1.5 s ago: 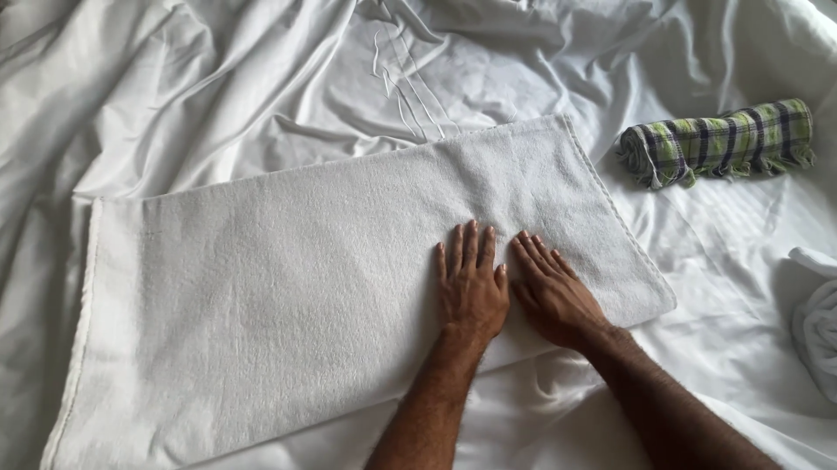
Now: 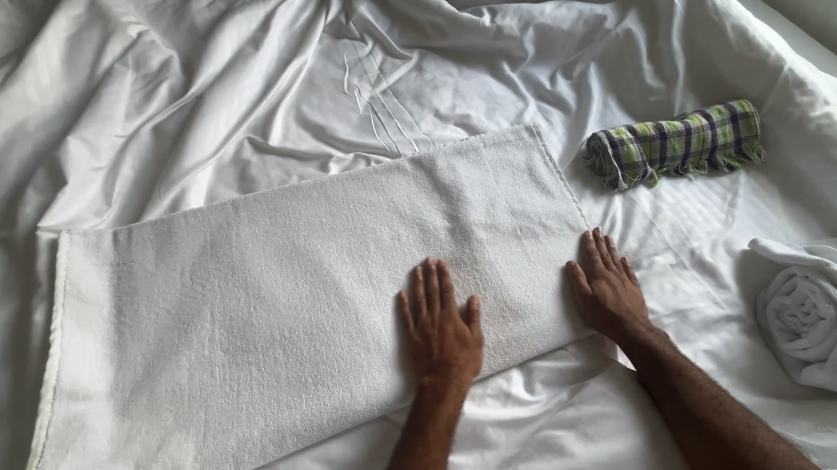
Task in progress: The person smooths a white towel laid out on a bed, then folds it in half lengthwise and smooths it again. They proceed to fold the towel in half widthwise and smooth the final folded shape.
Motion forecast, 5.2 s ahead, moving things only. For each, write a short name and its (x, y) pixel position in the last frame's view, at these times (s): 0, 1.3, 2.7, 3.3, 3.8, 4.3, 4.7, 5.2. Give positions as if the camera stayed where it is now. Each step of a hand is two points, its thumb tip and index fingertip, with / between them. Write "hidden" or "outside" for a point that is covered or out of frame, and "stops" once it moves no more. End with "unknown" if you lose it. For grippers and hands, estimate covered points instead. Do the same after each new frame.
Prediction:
left hand: (474, 293)/(437, 260) (482, 208)/(463, 173) (482, 193)/(468, 156) (453, 156)/(440, 128) (353, 175)/(338, 147) (214, 251)/(183, 218) (142, 327)/(107, 299) (108, 376)/(57, 354)
right hand: (571, 266)/(590, 232) (516, 213)/(530, 180) (485, 193)/(476, 162) (491, 159)/(499, 129) (526, 168)/(538, 141) (569, 212)/(581, 188) (595, 251)/(606, 228) (606, 260)/(626, 256)

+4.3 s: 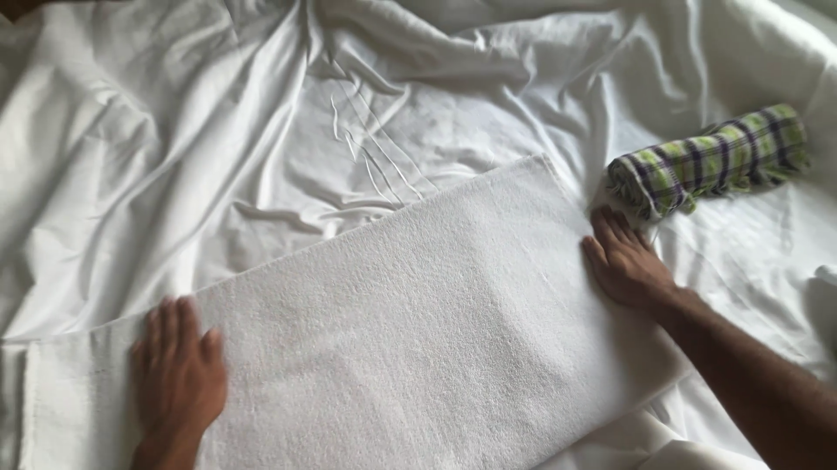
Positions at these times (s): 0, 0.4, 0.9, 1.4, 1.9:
white towel: (379, 359) (379, 359) (379, 359) (400, 335) (326, 376)
left hand: (217, 328)/(181, 296) (152, 410)/(114, 384) (121, 469)/(67, 453) (241, 449)/(207, 418) (188, 454)/(209, 417)
right hand: (589, 241)/(598, 211) (621, 279)/(630, 250) (635, 286)/(656, 277) (658, 259)/(666, 249) (307, 366)/(303, 336)

